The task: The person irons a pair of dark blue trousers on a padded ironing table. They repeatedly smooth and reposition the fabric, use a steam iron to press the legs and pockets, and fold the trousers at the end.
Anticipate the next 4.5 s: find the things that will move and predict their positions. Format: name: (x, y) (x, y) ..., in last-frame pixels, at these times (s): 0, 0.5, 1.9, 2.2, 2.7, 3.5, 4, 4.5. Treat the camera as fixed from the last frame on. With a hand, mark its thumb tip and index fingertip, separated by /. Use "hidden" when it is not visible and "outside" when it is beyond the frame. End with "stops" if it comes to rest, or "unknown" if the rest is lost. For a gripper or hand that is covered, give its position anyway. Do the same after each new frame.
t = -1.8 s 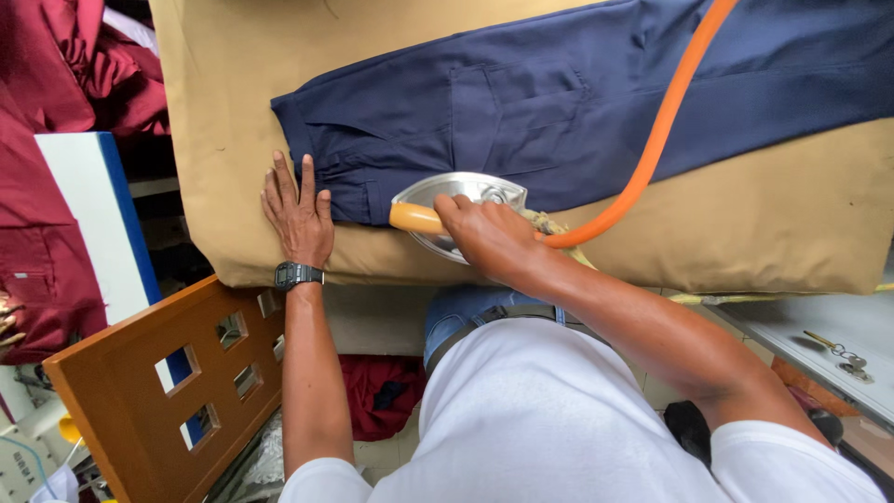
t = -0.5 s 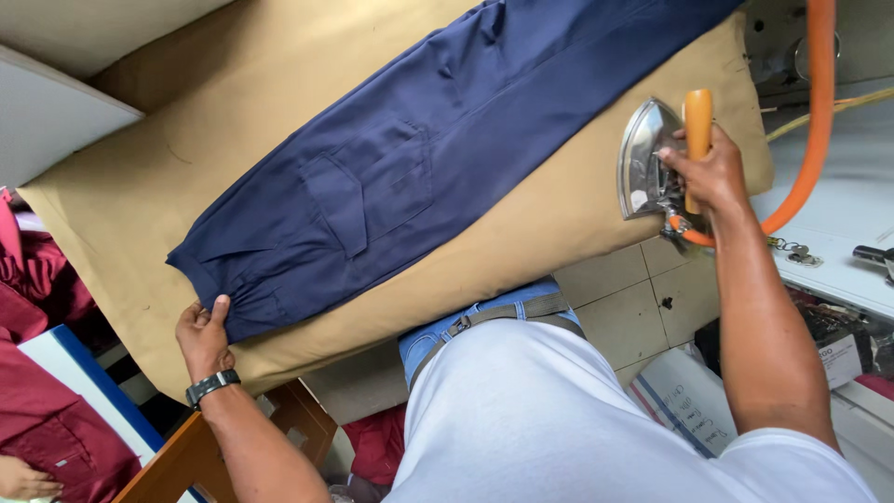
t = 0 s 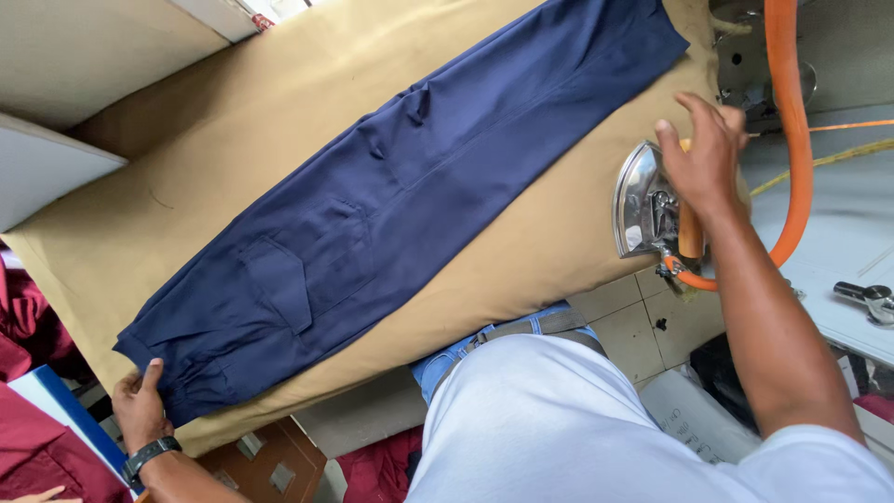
dark blue trousers: (391, 217) (396, 195) (400, 208) (424, 208) (410, 200) (391, 212) stops
left hand: (159, 360)/(132, 365) (165, 342)/(135, 336) (199, 408)/(183, 406) (179, 418)/(162, 391) (237, 253)/(220, 233) (232, 231)/(221, 220) (259, 218)/(249, 209) (287, 183)/(281, 183)
right hand: (660, 130)/(680, 99) outside (706, 81)/(696, 75) (683, 83)/(680, 67) outside (629, 61)/(647, 24) (619, 63)/(652, 23) (619, 59)/(652, 18)

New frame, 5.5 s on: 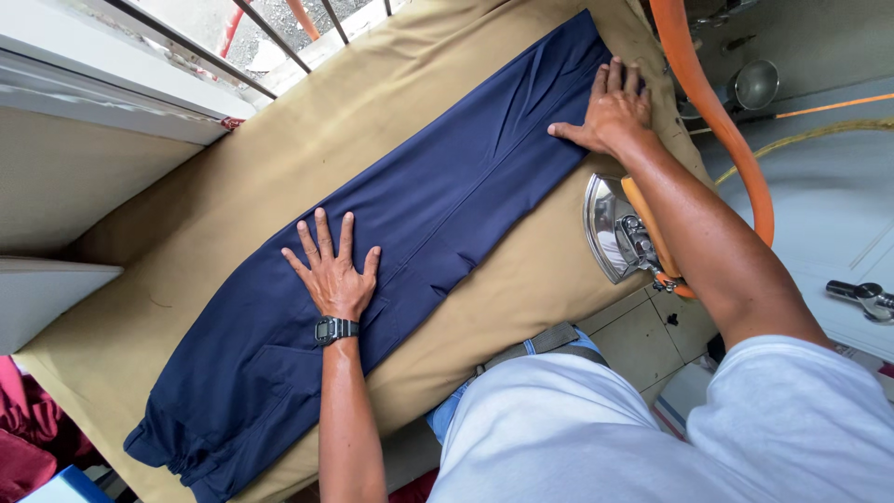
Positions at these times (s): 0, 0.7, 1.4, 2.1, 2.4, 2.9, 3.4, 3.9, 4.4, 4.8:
steam iron with orange handle: (624, 231) (618, 231) (503, 173) (578, 80) (574, 75) (576, 65) (528, 91) (482, 164) (590, 87) (542, 54)
left hand: (377, 247)/(348, 212) (445, 291)/(436, 250) (345, 279)/(315, 249) (327, 259)/(285, 233) (329, 257)/(288, 230) (331, 258)/(291, 231) (333, 259)/(290, 232) (330, 252)/(287, 225) stops
right hand: (552, 131)/(608, 59) (611, 218)/(643, 177) (507, 157)/(516, 131) (586, 51)/(614, 20) (585, 47)/(613, 20) (590, 35)/(617, 11) (540, 62)/(563, 37) (480, 143)/(485, 127) (595, 61)/(629, 37) (552, 3)/outside

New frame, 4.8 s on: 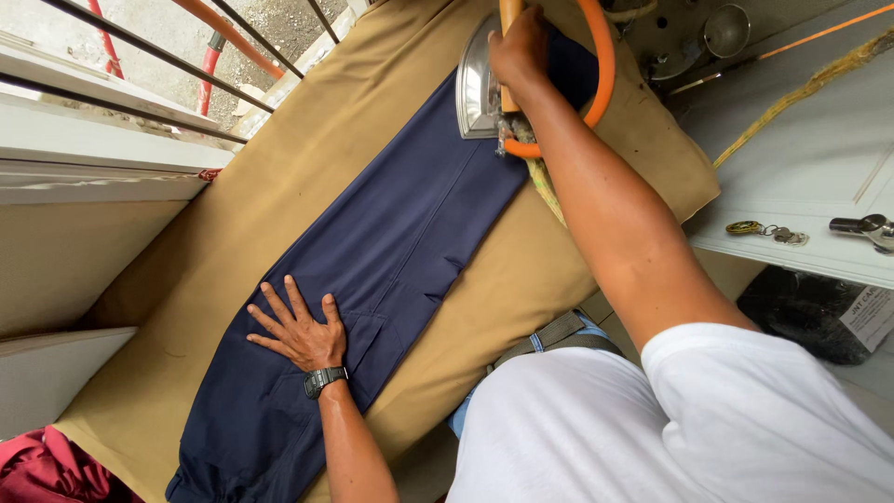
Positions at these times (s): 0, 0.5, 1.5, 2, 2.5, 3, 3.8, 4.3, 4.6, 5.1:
dark blue trousers: (380, 258) (380, 258) (380, 258) (380, 258) (380, 258) (380, 258) (380, 258) (380, 258) (380, 258) (371, 317)
steam iron with orange handle: (492, 77) (480, 80) (576, 94) (504, 166) (474, 239) (424, 291) (391, 339) (399, 378) (358, 454) (329, 496)
left hand: (328, 294)/(287, 276) (332, 298)/(291, 281) (334, 300)/(293, 283) (334, 327)/(294, 312) (320, 384)/(281, 382) (326, 389)/(292, 384) (323, 397)/(291, 387) (323, 426)/(292, 418) outside outside
right hand: (492, 29)/(521, 12) (481, 34)/(511, 16) (587, 40)/(617, 22) (503, 149)/(505, 125) (483, 239)/(466, 218) (437, 306)/(422, 296) (408, 343)/(392, 331) (408, 389)/(395, 377) (363, 459)/(352, 444) (332, 502)/(315, 496)

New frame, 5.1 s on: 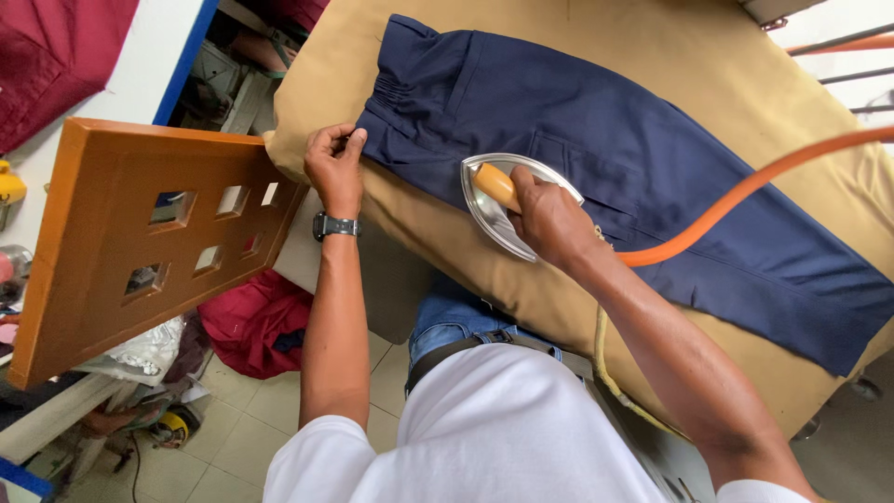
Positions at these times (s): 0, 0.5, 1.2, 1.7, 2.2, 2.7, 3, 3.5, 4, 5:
dark blue trousers: (629, 182) (626, 154) (626, 154) (626, 154) (627, 176) (621, 203) (618, 208) (619, 205) (619, 205) (611, 213)
steam iron with orange handle: (520, 204) (393, 123) (440, 27) (467, 7) (521, 22) (561, 32) (682, 80) (838, 208) (872, 398) outside
left hand: (362, 131)/(353, 129) (277, 188)/(282, 176) (342, 120)/(334, 115) (335, 118)/(327, 113) (360, 11)/(351, 16) outside/(357, 7) outside (490, 104)/(485, 64) (525, 136)/(521, 89) (513, 222)/(491, 181)
right hand: (509, 207)/(516, 186) (374, 131)/(373, 115) (427, 30)/(433, 3) (450, 3)/outside (514, 55)/(522, 20) (514, 47)/(529, 14) (616, 104)/(641, 80) (744, 221)/(782, 209) (821, 375)/(847, 382) (870, 388)/(882, 372)

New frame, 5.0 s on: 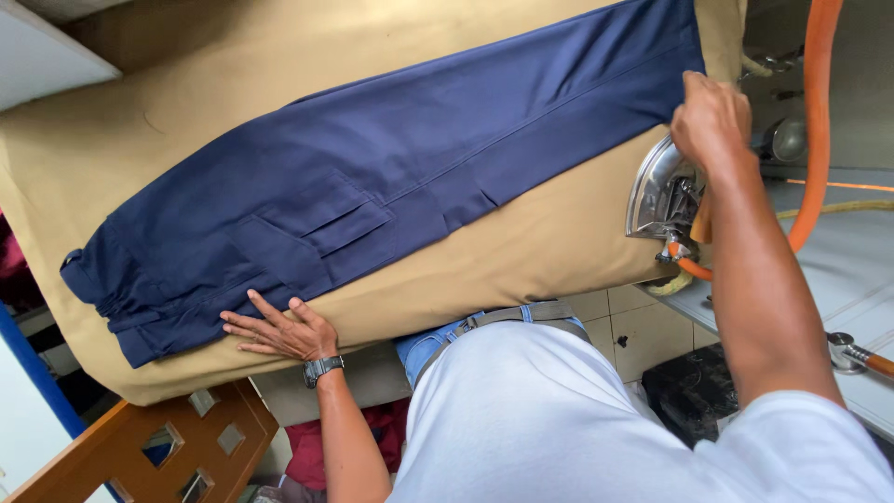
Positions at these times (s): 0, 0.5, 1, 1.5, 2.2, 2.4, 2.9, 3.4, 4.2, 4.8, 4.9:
red thread snips: outside outside outside (394, 25) (504, 153) (495, 203) (445, 214) (415, 199) (431, 197) (414, 183) (421, 187)
left hand: (291, 298)/(249, 289) (292, 299)/(248, 289) (295, 303)/(254, 292) (294, 311)/(255, 301) (386, 213)/(380, 196) (386, 204)/(386, 195) (381, 206)/(378, 204) (377, 209)/(375, 207) (360, 288)/(357, 281) (285, 236)/(270, 227) (281, 226)/(269, 222)
right hand: (692, 107)/(692, 80) (684, 71)/(711, 14) (375, 9)/outside (432, 18)/(428, 18) (503, 180)/(498, 162) (487, 222)/(489, 202) (441, 226)/(443, 205) (419, 214)/(417, 195) (431, 210)/(429, 191) (395, 215)/(394, 193) (400, 218)/(399, 196)

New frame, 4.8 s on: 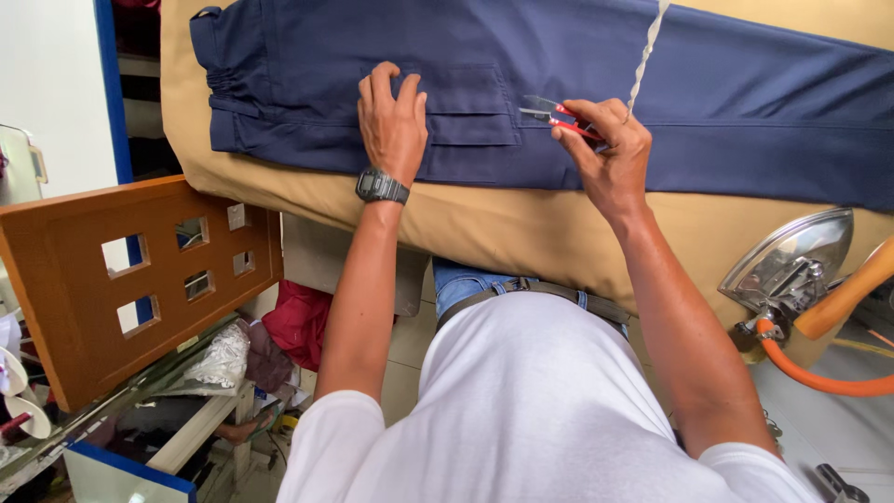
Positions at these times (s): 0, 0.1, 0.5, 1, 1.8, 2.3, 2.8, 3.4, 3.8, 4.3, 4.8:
dark blue trousers: (538, 95) (538, 95) (538, 95) (538, 95) (538, 95) (538, 95) (538, 95) (557, 106) (538, 100) (465, 111) (447, 101)
red thread snips: (556, 116) (561, 122) (527, 129) (486, 97) (647, 65) hidden hidden hidden hidden hidden hidden
left hand: (422, 99)/(414, 81) (418, 88)/(410, 77) (394, 90)/(390, 93) (412, 103)/(409, 103) (398, 193)/(396, 191) (390, 336)/(370, 316) (353, 181)/(326, 155) (414, 167)/(396, 139) (533, 117)/(581, 97) (513, 131)/(500, 81) (492, 116)/(504, 74)
right hand: (556, 129)/(570, 105) (559, 134)/(572, 110) (524, 139)/(532, 117) (484, 105)/(492, 84) (645, 78)/(660, 61) unknown

